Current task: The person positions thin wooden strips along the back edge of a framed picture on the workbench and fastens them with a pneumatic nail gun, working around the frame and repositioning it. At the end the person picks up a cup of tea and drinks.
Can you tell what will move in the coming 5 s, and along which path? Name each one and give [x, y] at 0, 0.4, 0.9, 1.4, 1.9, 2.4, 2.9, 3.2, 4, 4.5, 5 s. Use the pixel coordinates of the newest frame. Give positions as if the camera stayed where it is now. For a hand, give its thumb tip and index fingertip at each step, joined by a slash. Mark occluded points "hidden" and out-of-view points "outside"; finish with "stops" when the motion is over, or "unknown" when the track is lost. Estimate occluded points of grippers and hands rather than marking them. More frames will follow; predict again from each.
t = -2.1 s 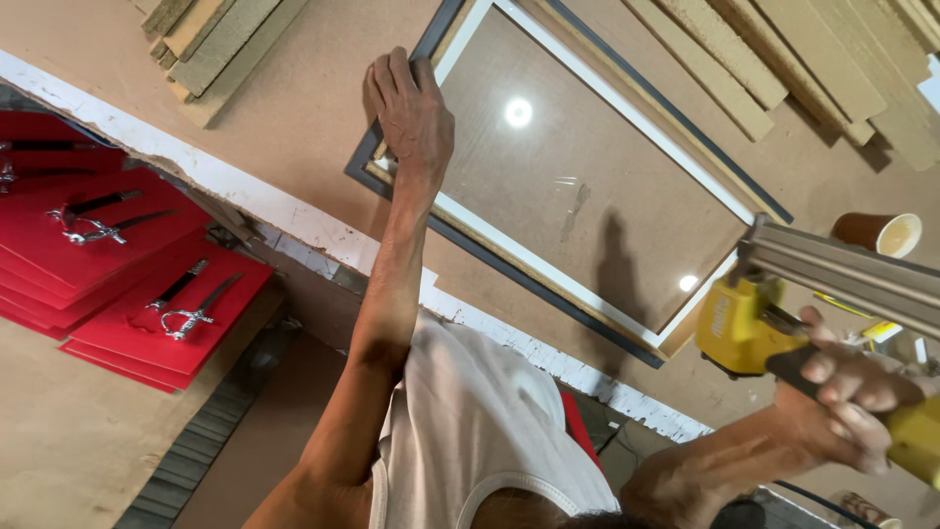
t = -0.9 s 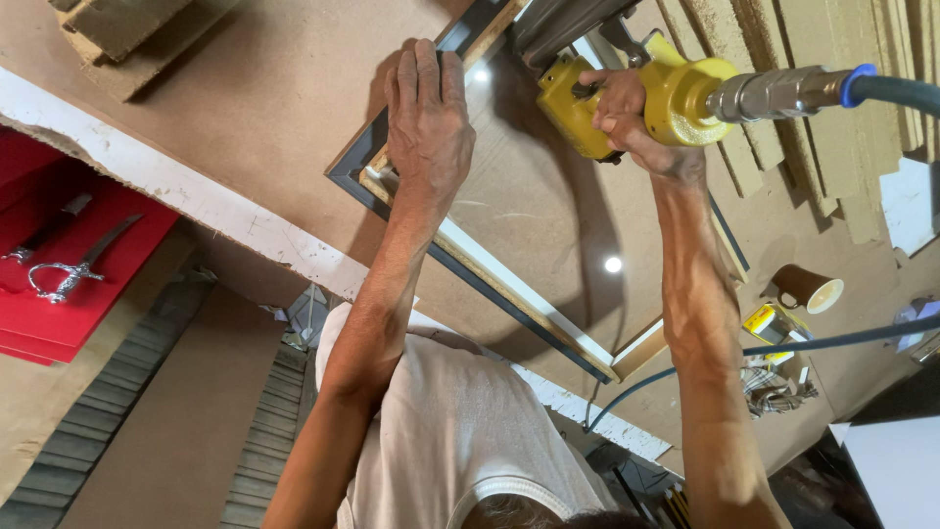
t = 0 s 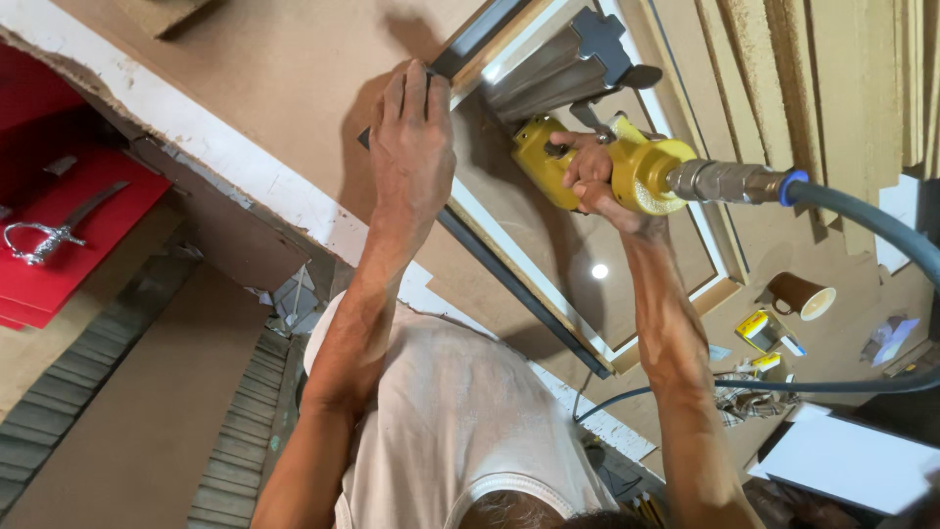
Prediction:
yellow pneumatic nail gun: [587, 147] [550, 157] [564, 171] [750, 508] [700, 455] [724, 468] stops
black picture frame with wooden backing strips: [558, 198] [558, 198] [558, 198] [591, 147] [564, 175] [597, 193] outside hidden outside outside outside
left hand: [435, 108]/[438, 79] [434, 112]/[438, 90] [433, 113]/[437, 89] [425, 58]/[452, 28] [419, 21]/[402, 54] [410, 189]/[419, 163] outside unknown
right hand: [581, 184]/[605, 196] [561, 188]/[585, 198] [565, 200]/[585, 211] [638, 458]/[643, 460] [664, 429]/[657, 418] [595, 331]/[594, 301] outside unknown

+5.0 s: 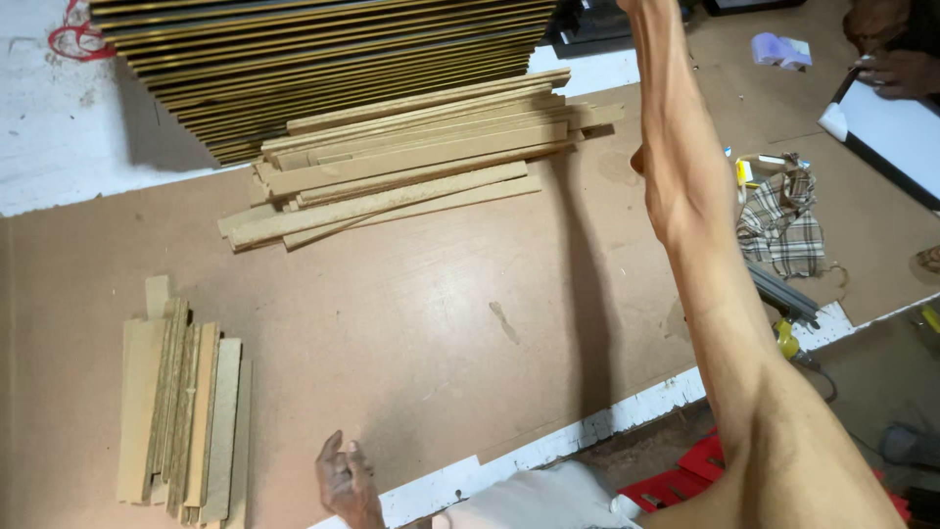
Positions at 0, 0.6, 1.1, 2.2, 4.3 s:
black picture frame with white border: hidden hidden [478, 53] [455, 333] [467, 327]
left hand: [349, 449]/[332, 439] [363, 449]/[347, 442] [378, 348]/[365, 336] [303, 472]/[301, 462] [352, 313]/[324, 300]

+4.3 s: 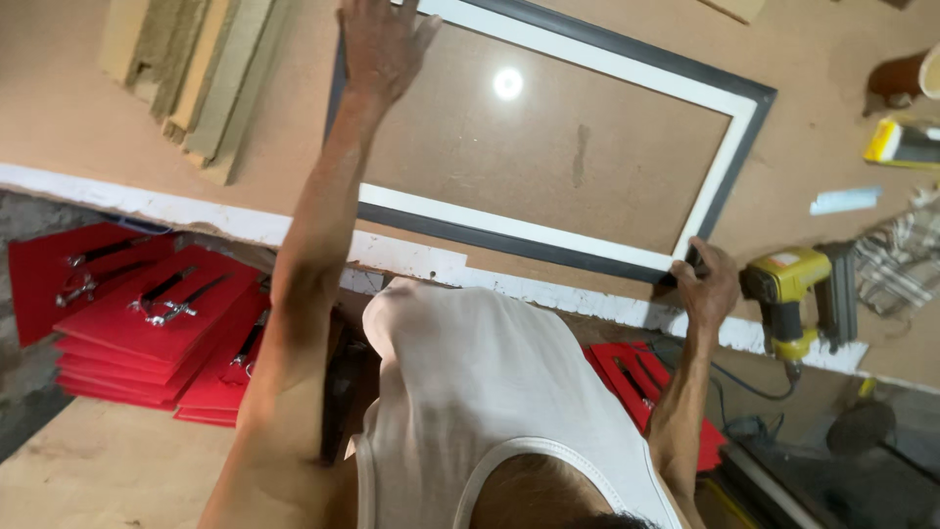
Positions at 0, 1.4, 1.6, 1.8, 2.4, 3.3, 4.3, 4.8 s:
yellow pneumatic nail gun: [796, 300] [796, 300] [796, 300] [796, 300] [796, 300] [796, 300] [796, 300] [834, 308]
black picture frame with white border: [543, 132] [510, 128] [514, 136] [512, 146] [506, 138] [558, 172] [524, 140] [524, 140]
left hand: [435, 22]/outside [690, 165]/[706, 107] [679, 172]/[668, 129] unknown
right hand: [673, 263]/[694, 238] [645, 283]/[666, 270] [644, 283]/[664, 271] [643, 287]/[660, 273] [666, 278]/[681, 265] [685, 284]/[695, 271] [820, 326]/[803, 310] [845, 323]/[834, 315]

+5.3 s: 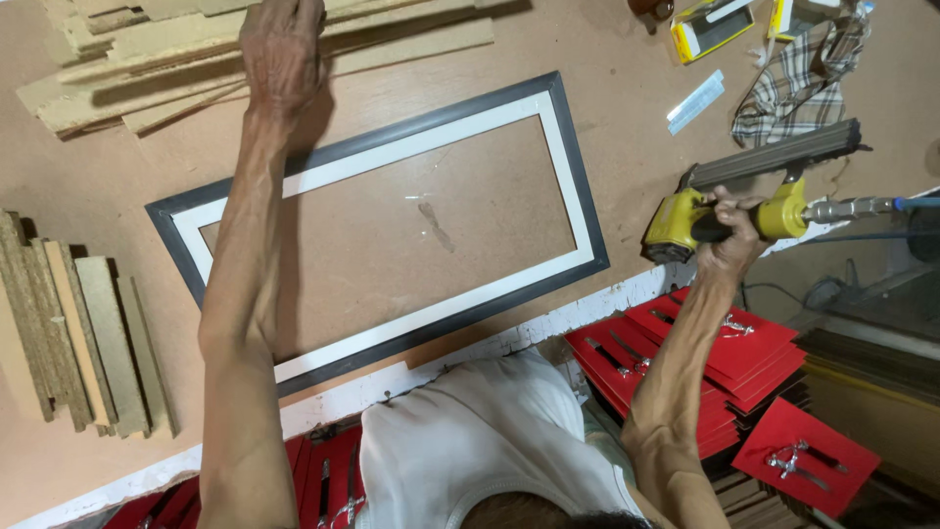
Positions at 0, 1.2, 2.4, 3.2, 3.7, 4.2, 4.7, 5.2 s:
yellow pneumatic nail gun: [730, 203] [716, 199] [583, 166] [581, 175] [482, 197] [488, 201] [398, 232] [369, 235]
long thin wooden strip: [301, 35] [364, 156] [338, 179] [343, 183] [357, 167] [356, 176] [330, 173] [346, 169]
left hand: [320, 39]/[320, 5] [361, 159]/[372, 146] [456, 146]/[466, 133] [459, 157]/[468, 139] [385, 168]/[391, 157] [395, 176]/[402, 161] [303, 188]/[309, 168] [333, 189]/[336, 169]
right hand: [727, 208]/[750, 198] [728, 189]/[755, 185] [592, 178]/[595, 173] [592, 194]/[596, 184] [499, 210]/[501, 203] [511, 220]/[520, 201] [423, 249]/[423, 237] [408, 250]/[407, 234]

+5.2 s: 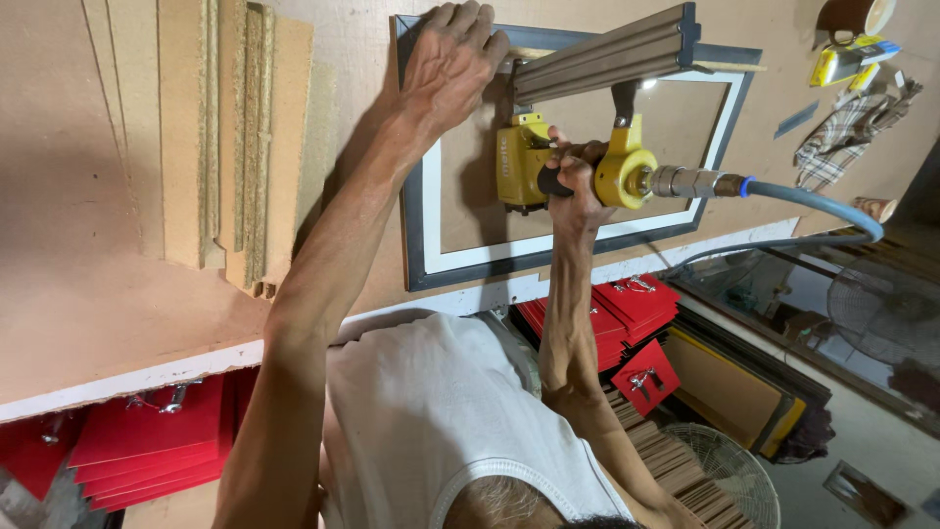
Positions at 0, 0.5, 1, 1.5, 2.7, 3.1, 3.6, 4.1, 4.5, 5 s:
yellow pneumatic nail gun: [576, 140] [596, 132] [570, 83] [530, 79] [490, 39] [497, 35] [505, 93] [479, 159] [586, 206] [704, 236]
long thin wooden strip: [587, 57] outside stops
short thin wooden strip: hidden hidden [204, 150] hidden [374, 137] [374, 144] [374, 145] [373, 130] [382, 181] [382, 181]
left hand: [471, 54]/[491, 33] [448, 48]/[452, 22] [231, 140]/[211, 112] unknown
right hand: [570, 163]/[587, 148] [594, 158]/[628, 121] [568, 104]/[581, 90] [521, 90]/[532, 81] [513, 61]/[524, 57] [523, 60]/[534, 58] [524, 123]/[541, 114] [505, 179]/[523, 175] [580, 231]/[601, 225] [662, 259]/[673, 261]

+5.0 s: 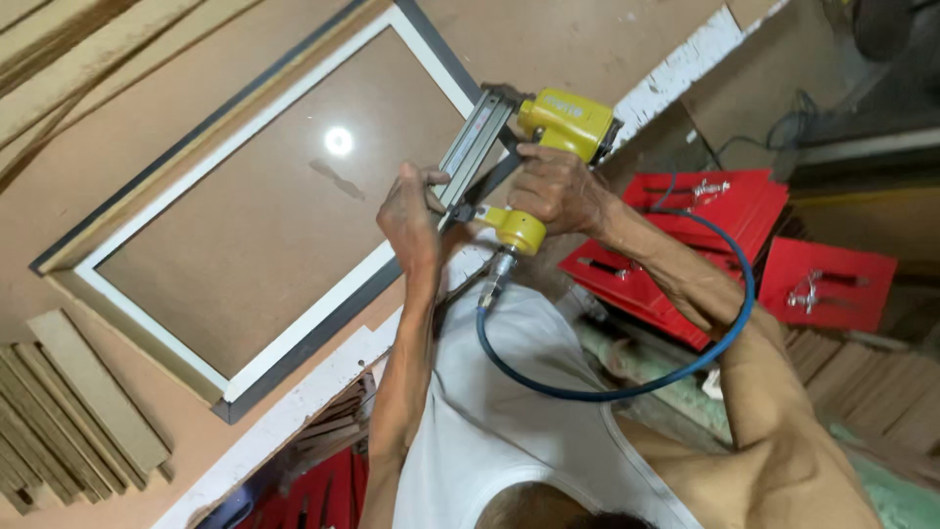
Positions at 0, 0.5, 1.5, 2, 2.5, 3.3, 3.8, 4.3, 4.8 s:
yellow pneumatic nail gun: [532, 154] [667, 113] [646, 83] [648, 96] [645, 97] [636, 64] [580, 11] [236, 125] [154, 209]
short thin wooden strip: [135, 335] [135, 335] [135, 335] [135, 335] [135, 335] [135, 335] [135, 335] [168, 324] [171, 321]
strip of silver nails: outside outside [593, 39] hidden hidden hidden hidden hidden hidden
left hand: [399, 169]/[440, 195] [483, 164]/[495, 183] [552, 86]/[555, 81] [583, 119]/[580, 105] [577, 126]/[574, 117] [492, 88]/[494, 89] [184, 283]/[143, 294] [183, 306]/[154, 308] [199, 298]/[173, 309]
right hand: [512, 211]/[524, 204] [629, 150]/[640, 149] [631, 131]/[640, 126] [629, 143]/[636, 139] [627, 147]/[635, 140] [623, 109]/[624, 104] [604, 31]/[623, 26] [288, 136]/[269, 122] [189, 207]/[183, 198]

